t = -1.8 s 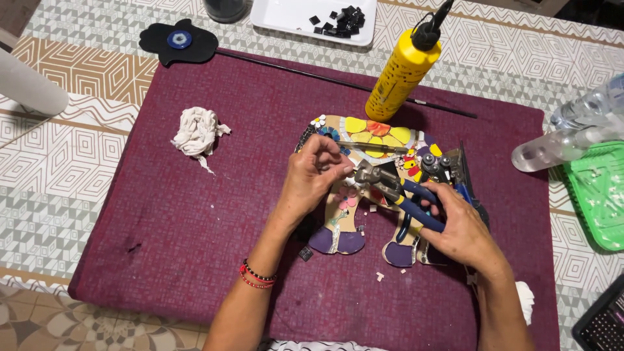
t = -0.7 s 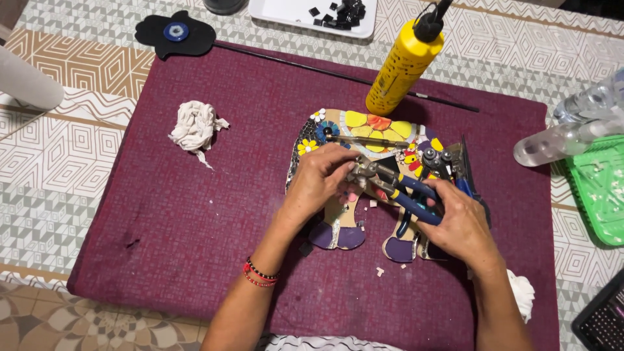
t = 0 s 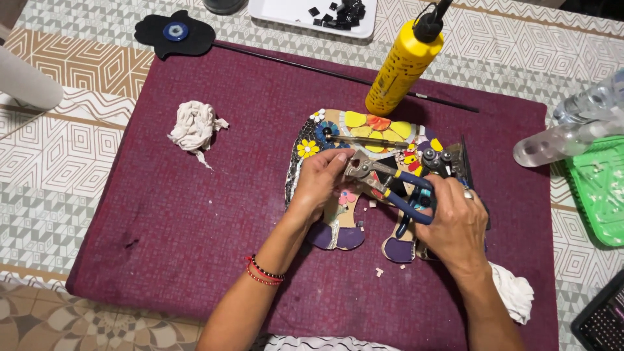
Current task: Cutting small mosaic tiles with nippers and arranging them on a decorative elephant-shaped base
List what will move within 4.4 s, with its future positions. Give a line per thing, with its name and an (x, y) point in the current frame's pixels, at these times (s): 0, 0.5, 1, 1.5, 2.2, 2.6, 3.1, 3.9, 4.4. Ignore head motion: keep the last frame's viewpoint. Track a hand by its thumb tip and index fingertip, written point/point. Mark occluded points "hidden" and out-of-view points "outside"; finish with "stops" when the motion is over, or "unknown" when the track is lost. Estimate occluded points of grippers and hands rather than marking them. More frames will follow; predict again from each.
tile nippers with navy and yellow handles: (388, 181) (410, 169) (408, 170) (406, 169) (405, 174) (397, 180) (394, 179) stops
small pale tile piece: hidden hidden hidden hidden (363, 167) (352, 157) (353, 157) (354, 160) hidden
left hand: (347, 155)/(355, 152) (366, 193)/(377, 179) (361, 209)/(361, 203) (369, 235)/(358, 219) (363, 173)/(360, 169) (348, 158)/(354, 149) (350, 159)/(354, 152) (353, 162)/(357, 154) (350, 156)/(357, 148)
right hand: (429, 213)/(427, 178) (440, 210)/(446, 172) (436, 209)/(441, 173) (432, 207)/(439, 174) (424, 211)/(432, 175) (418, 214)/(427, 177) (416, 216)/(426, 175) (412, 216)/(420, 181) (431, 209)/(427, 184)

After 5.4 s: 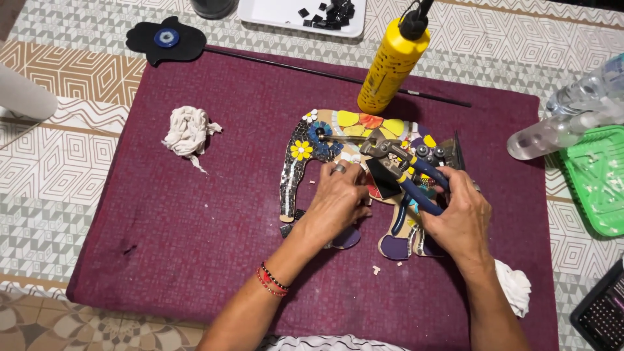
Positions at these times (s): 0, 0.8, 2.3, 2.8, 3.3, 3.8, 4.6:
tile nippers with navy and yellow handles: (403, 167) (387, 183) (389, 177) (401, 168) (401, 167) (395, 177) (391, 179)
left hand: (365, 213)/(365, 202) (343, 168)/(341, 155) (346, 156)/(351, 146) (345, 158)/(347, 150) (355, 170)/(358, 151) (345, 157)/(344, 147) (347, 161)/(352, 150)
right hand: (428, 204)/(435, 172) (410, 216)/(419, 172) (423, 202)/(423, 181) (416, 203)/(435, 173) (419, 204)/(434, 173) (413, 212)/(425, 172) (414, 214)/(421, 177)

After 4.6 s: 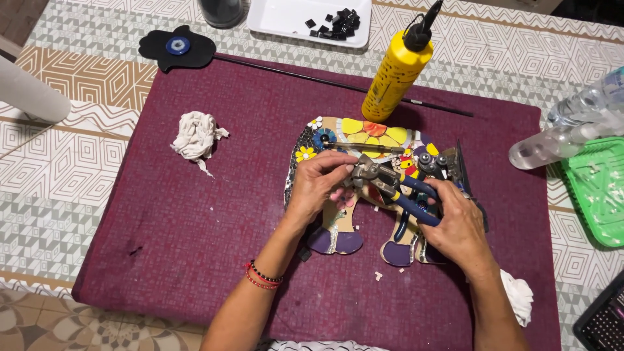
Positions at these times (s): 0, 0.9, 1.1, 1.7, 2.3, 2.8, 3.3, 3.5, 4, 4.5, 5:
tile nippers with navy and yellow handles: (394, 185) (395, 180) (404, 175) (413, 171) (401, 184) (391, 188) (390, 188) (390, 190) (392, 185) (398, 177) (409, 171)
left hand: (351, 167)/(357, 156) (344, 165)/(353, 151) (345, 174)/(361, 154) (378, 220)/(370, 212) (348, 167)/(351, 169) (347, 173)/(347, 175) (342, 189)/(340, 180) (342, 186)/(342, 184) (347, 165)/(360, 156) (336, 154)/(346, 144) (346, 171)/(360, 147)
right hand: (417, 220)/(423, 184) (428, 215)/(431, 180) (435, 213)/(441, 179) (435, 212)/(443, 178) (424, 218)/(430, 178) (424, 218)/(425, 176) (422, 219)/(426, 175) (426, 218)/(424, 177) (427, 214)/(428, 185) (436, 211)/(442, 180) (435, 210)/(447, 173)

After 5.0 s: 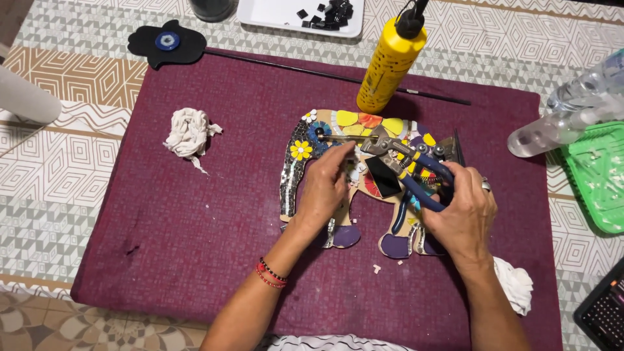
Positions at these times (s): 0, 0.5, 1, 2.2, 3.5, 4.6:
tile nippers with navy and yellow handles: (405, 163) (404, 164) (392, 174) (386, 178) (399, 168) (392, 170)
left hand: (341, 164)/(354, 140) (348, 168)/(348, 168) (341, 156)/(346, 150) (346, 157)/(339, 143) (359, 221)/(357, 215) (302, 167)/(305, 168)
right hand: (432, 201)/(443, 163) (437, 202)/(443, 165) (426, 209)/(427, 169) (421, 208)/(422, 175) (433, 205)/(439, 168) (417, 198)/(423, 166)

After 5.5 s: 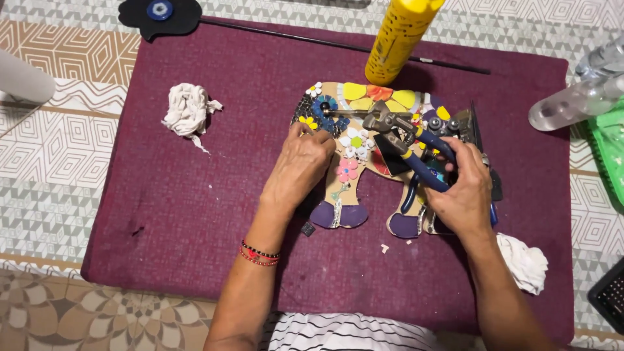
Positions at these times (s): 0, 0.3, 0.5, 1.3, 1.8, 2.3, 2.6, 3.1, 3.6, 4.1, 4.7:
tile nippers with navy and yellow handles: (409, 141) (413, 139) (417, 137) (417, 138) (417, 138) (397, 150) (399, 151) (400, 151) (402, 156) (393, 223) (393, 220)
left hand: (326, 153)/(327, 157) (331, 162)/(334, 161) (330, 152)/(332, 154) (349, 189)/(349, 189) (351, 182)/(356, 178) (349, 192)/(353, 185) (350, 185)/(352, 183) (353, 184)/(354, 185) (349, 173)/(353, 168) (381, 251)/(386, 255) (392, 249)/(392, 244)
right hand: (423, 173)/(440, 140) (428, 175)/(444, 137) (430, 172)/(449, 137) (431, 172)/(449, 137) (432, 174)/(450, 139) (419, 180)/(432, 142) (418, 179)/(431, 143) (417, 178)/(431, 143) (420, 186)/(434, 149) (420, 253)/(423, 232) (412, 239)/(423, 236)

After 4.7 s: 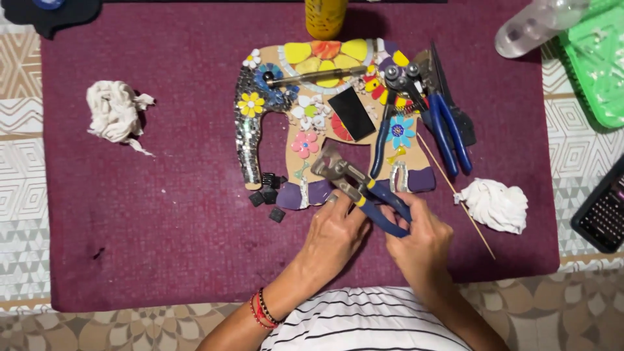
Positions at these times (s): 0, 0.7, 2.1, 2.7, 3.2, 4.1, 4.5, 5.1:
tile nippers with navy and yellow handles: (362, 189) (321, 88) (353, 90) (347, 114) (347, 117) (346, 118) (348, 119) (364, 103)
small pale pink tile fragment: hidden (315, 120) (299, 112) (290, 105) (288, 110) hidden hidden hidden
left hand: (365, 219)/(365, 214) (312, 118)/(315, 112) (296, 113)/(299, 102) (286, 105)/(292, 98) (284, 109)/(291, 101) (287, 104)/(294, 98) (290, 110)/(296, 100) (308, 114)/(307, 108)
right hand: (384, 205)/(394, 200) (320, 124)/(330, 99) (364, 136)/(376, 96) (374, 135)/(382, 98) (376, 135)/(385, 96) (375, 131)/(386, 105) (387, 135)/(390, 113) (399, 131)/(407, 100)

